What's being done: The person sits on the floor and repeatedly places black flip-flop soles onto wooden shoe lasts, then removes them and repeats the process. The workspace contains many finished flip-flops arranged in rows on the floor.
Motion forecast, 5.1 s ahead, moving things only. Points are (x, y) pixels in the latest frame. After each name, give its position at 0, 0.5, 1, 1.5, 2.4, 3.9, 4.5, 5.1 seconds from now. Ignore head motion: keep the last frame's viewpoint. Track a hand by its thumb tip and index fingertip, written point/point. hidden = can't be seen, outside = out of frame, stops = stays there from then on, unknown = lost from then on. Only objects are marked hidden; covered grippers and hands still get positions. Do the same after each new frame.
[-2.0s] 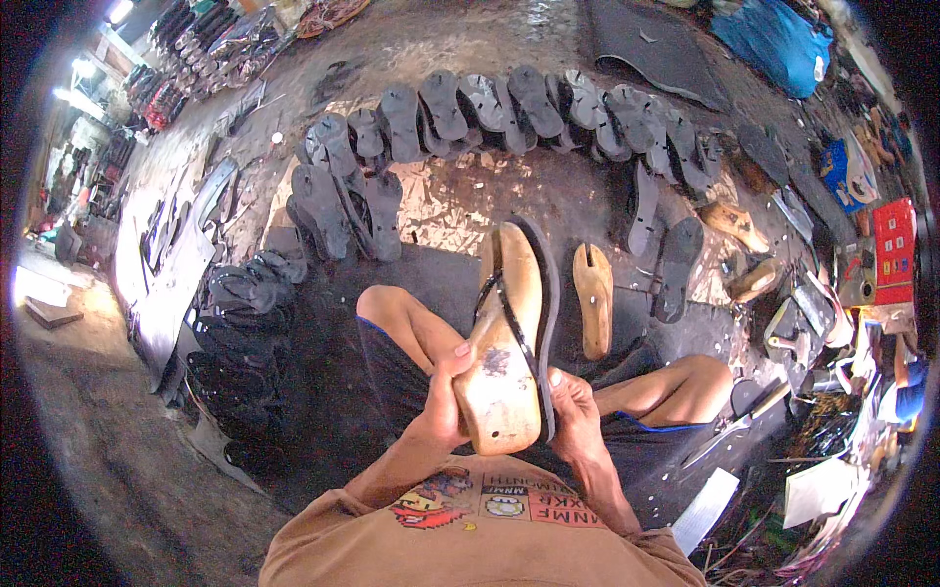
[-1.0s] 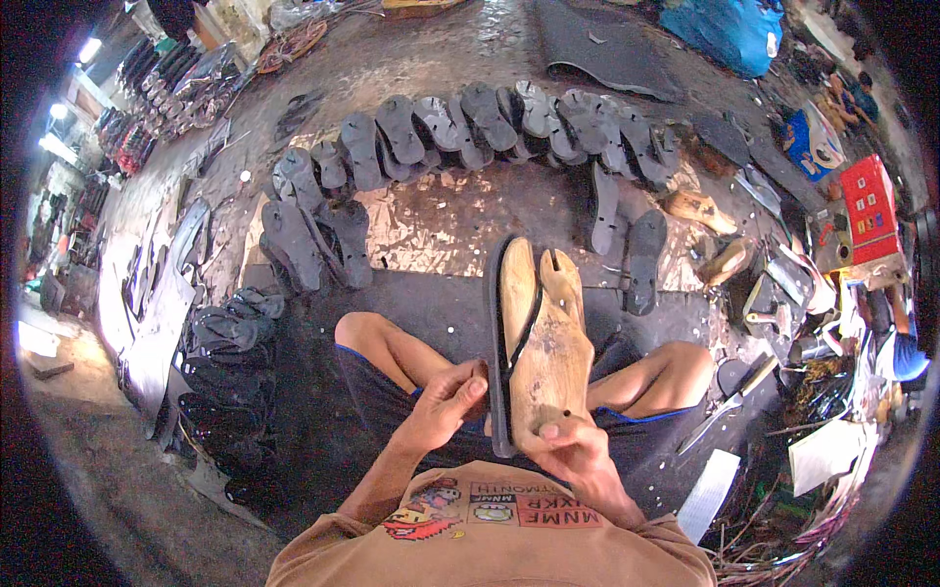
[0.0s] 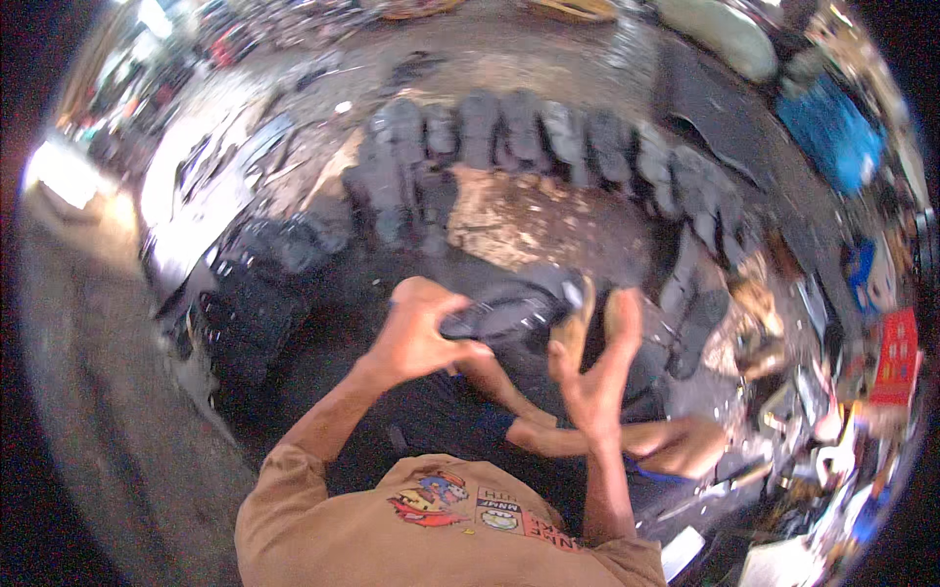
wooden shoe last: (573, 326) (575, 310) (575, 310) (575, 310) (574, 313) (524, 361) (564, 371) (607, 372)
black flip-flop: (511, 308) (293, 225) (279, 238) hidden hidden hidden hidden hidden
black flip-flop: (679, 279) (705, 283) (679, 261) (623, 402) (522, 296) (562, 346) (586, 338) (590, 350)
left hand: (482, 353)/(467, 308) (318, 274)/(314, 269) (413, 283)/(401, 257) (592, 410)/(616, 395) (508, 248)/(527, 218) (498, 338)/(536, 353) (565, 373)/(554, 350) (543, 366)/(547, 369)
right hand: (565, 349)/(627, 300) (671, 291)/(698, 286) (665, 341)/(674, 325) (603, 414)/(627, 384) (553, 333)/(591, 313) (551, 383)/(534, 390) (560, 405)/(566, 386) (551, 434)/(601, 381)

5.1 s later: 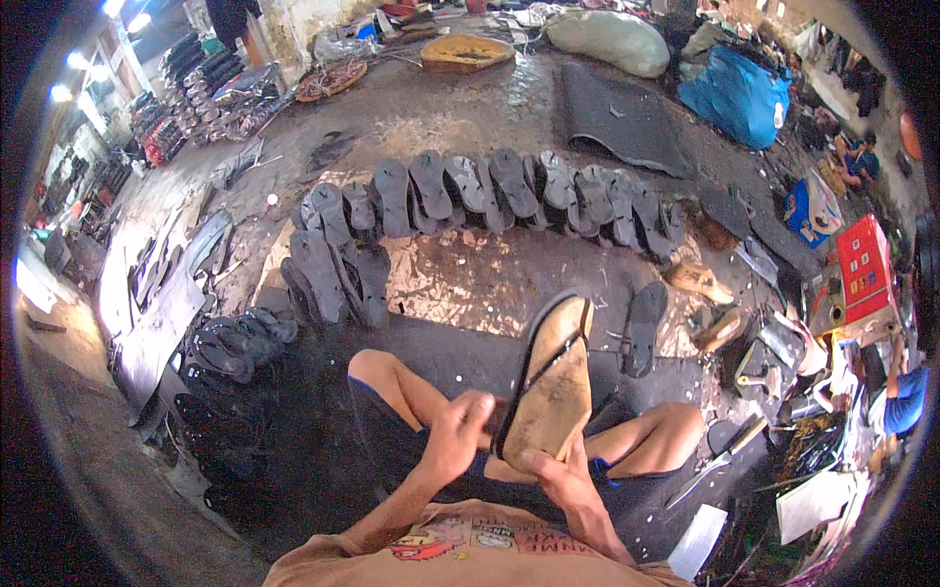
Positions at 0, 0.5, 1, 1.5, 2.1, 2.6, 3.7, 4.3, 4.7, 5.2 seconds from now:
wooden shoe last: (552, 389) (520, 394) (470, 367) (528, 317) (534, 350) (534, 350) (534, 350) (554, 403) (489, 389) (476, 378)
black flip-flop: (526, 374) (502, 370) (467, 308) (476, 373) (206, 360) hidden hidden hidden hidden hidden
black flip-flop: (643, 329) (643, 329) (643, 329) (643, 329) (653, 321) (493, 314) (551, 414) (425, 328) (435, 331) (473, 349)
left hand: (489, 400)/(496, 403) (496, 424)/(515, 411) (435, 370)/(440, 355) (458, 415)/(443, 378) (223, 377)/(218, 380) (449, 332)/(442, 300) (519, 424)/(530, 407) (385, 293)/(365, 269) (408, 297)/(413, 276) (461, 375)/(484, 375)
right hand: (517, 458)/(552, 399) (491, 480)/(548, 384) (465, 438)/(512, 371) (507, 374)/(522, 311) (646, 347)/(671, 330) (543, 396)/(535, 373) (538, 430)/(549, 396) (596, 423)/(574, 415) (522, 444)/(530, 398) (481, 437)/(496, 396)

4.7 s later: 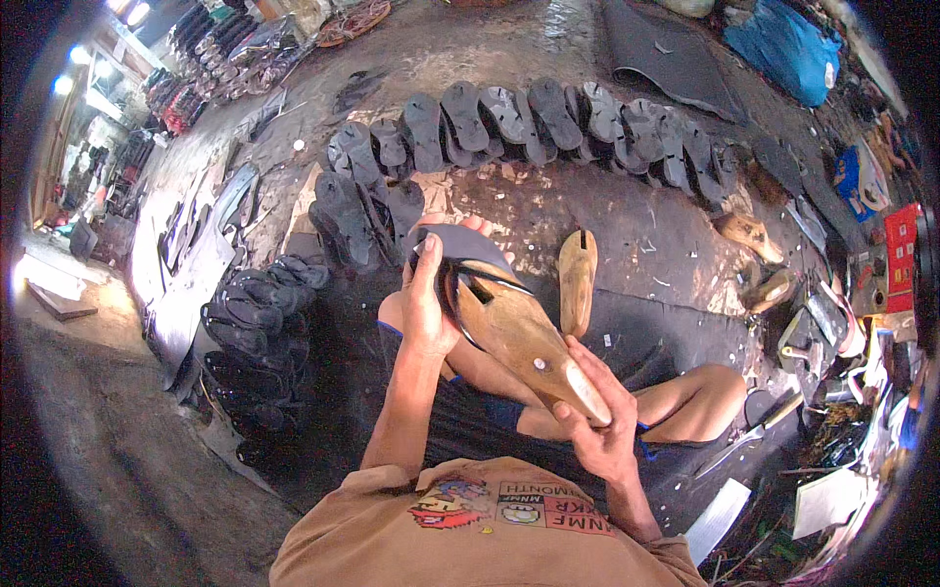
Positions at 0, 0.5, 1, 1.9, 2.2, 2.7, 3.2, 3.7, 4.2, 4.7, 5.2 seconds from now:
wooden shoe last: (526, 340) (514, 324) (495, 376) (582, 355) (533, 347) (542, 360) (574, 280) stops
black flip-flop: (463, 279) (510, 295) (546, 363) (564, 338) (525, 317) (521, 257) (545, 358) (244, 438) (225, 432) hidden hidden
black flip-flop: hidden hidden hidden hidden hidden hidden hidden (409, 206) (473, 241) (535, 338) (548, 389)
left hand: (435, 238)/(442, 214) (496, 322)/(522, 322) (459, 351)/(527, 364) (534, 360)/(528, 378) (522, 418)/(546, 377) (493, 288)/(537, 297) (544, 396)/(579, 397) (246, 428)/(243, 431) (294, 335)/(296, 318) (520, 346)/(517, 326) (529, 393)/(545, 384)
right hand: (559, 406)/(571, 355) (515, 391)/(533, 347) (550, 399)/(534, 426) (573, 422)/(559, 374) (519, 451)/(587, 343) (542, 430)/(604, 342) (550, 308)/(564, 243) (412, 234)/(428, 220) (513, 257)/(510, 224) (579, 355)/(592, 301) (567, 399)/(571, 348)

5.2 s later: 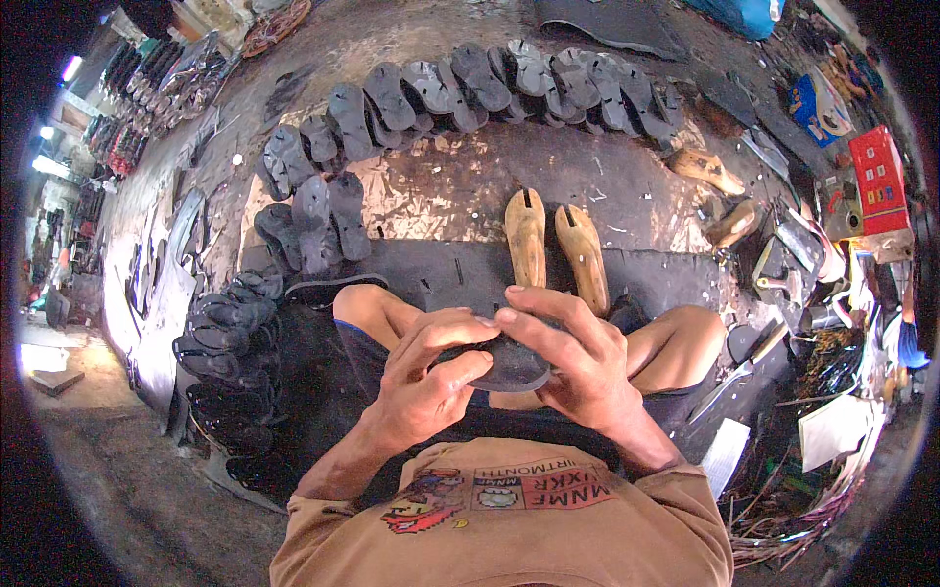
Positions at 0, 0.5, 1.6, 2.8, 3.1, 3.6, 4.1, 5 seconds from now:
wooden shoe last: (526, 239) (526, 239) (461, 308) (543, 345) (508, 301) (559, 325) (493, 261) (538, 242)
black flip-flop: (499, 360) (441, 289) (409, 244) (563, 319) (510, 266) (516, 317) (483, 231) (234, 470)
black flip-flop: (335, 288) (335, 288) (335, 288) (335, 288) (335, 288) (335, 288) (335, 288) (308, 272)
left hand: (483, 366)/(491, 355) (420, 276)/(407, 248) (389, 216)/(380, 183) (515, 390)/(509, 327) (518, 310)/(492, 289) (495, 361)/(506, 363) (457, 306)/(471, 283) (318, 376)/(303, 365)
right hand: (525, 366)/(512, 313) (516, 267)/(533, 241) (502, 373)/(504, 316) (528, 383)/(502, 372) (523, 370)/(542, 321) (564, 395)/(535, 342) (476, 343)/(531, 266) (400, 249)/(402, 225)

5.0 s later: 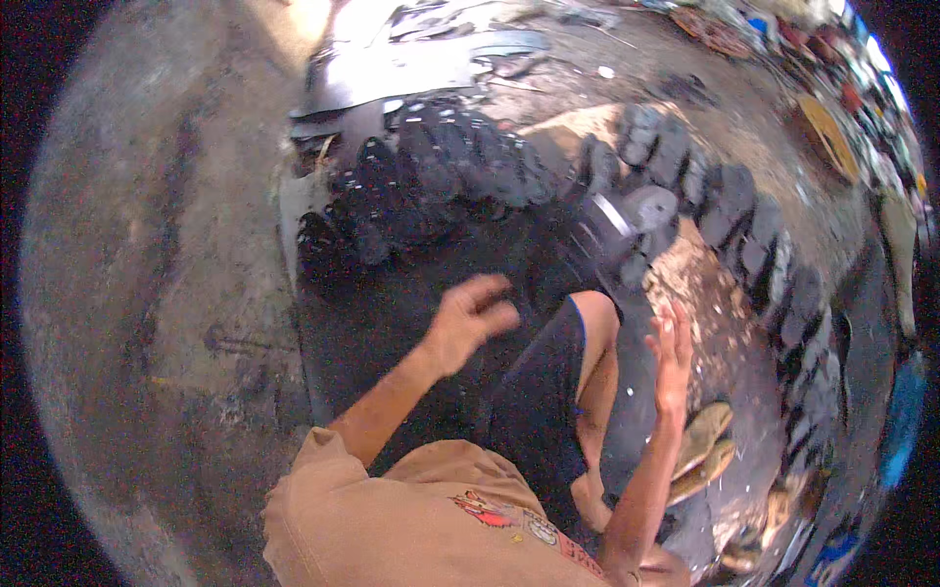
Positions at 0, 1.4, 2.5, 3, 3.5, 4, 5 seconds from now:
wooden shoe last: (702, 437) (702, 437) (659, 448) (650, 421) (605, 450) (651, 449) (671, 422)
black flip-flop: (595, 242) (696, 524) (700, 395) (684, 410) (646, 467) (695, 448) (711, 415)
left hand: (506, 312)/(500, 282) (654, 507)/(690, 509) (706, 365)/(724, 331) (643, 409)/(647, 421) (614, 428)/(619, 448) (657, 487)/(658, 438) (629, 426)/(643, 425)
right hand: (657, 327)/(669, 310) (653, 523)/(702, 497) (626, 501)/(669, 474) (610, 471)/(653, 451) (606, 499)/(577, 495) (618, 495)/(634, 476) (622, 475)/(705, 470)

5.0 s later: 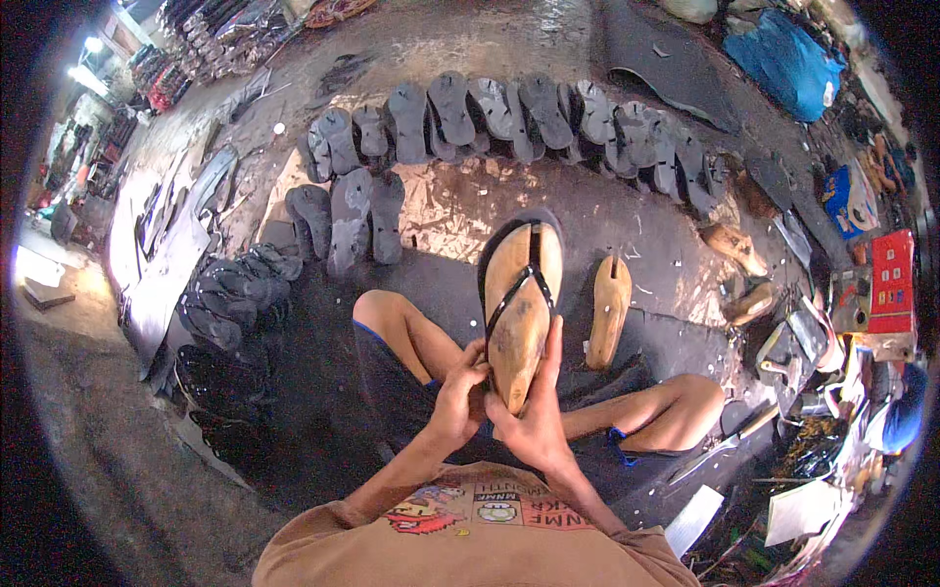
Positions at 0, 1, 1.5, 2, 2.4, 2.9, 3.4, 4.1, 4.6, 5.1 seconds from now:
wooden shoe last: (520, 311) (575, 298) (575, 298) (575, 298) (575, 298) (575, 298) (570, 368) (511, 327) (481, 369) (539, 339)
black flip-flop: (520, 279) (305, 341) (211, 404) hidden hidden hidden hidden hidden hidden hidden
black flip-flop: (386, 217) (369, 244) (490, 216) (531, 355) (632, 399) (546, 347) (434, 264) (490, 293) (534, 363) (567, 307)
left hand: (478, 353)/(499, 337) (308, 377)/(298, 365) (252, 413)/(248, 415) (507, 362)/(522, 337) (561, 414)/(576, 384) (517, 331)/(532, 294) (399, 226)/(389, 200) (452, 300)/(497, 286) (432, 352)/(498, 357) (547, 370)/(532, 328)
right hand: (505, 394)/(566, 321) (409, 273)/(411, 236) (540, 225)/(549, 205) (560, 365)/(580, 320) (573, 413)/(597, 381) (609, 343)/(639, 311) (605, 400)/(589, 383) (512, 399)/(537, 352) (534, 390)/(514, 415) (554, 391)/(558, 361)

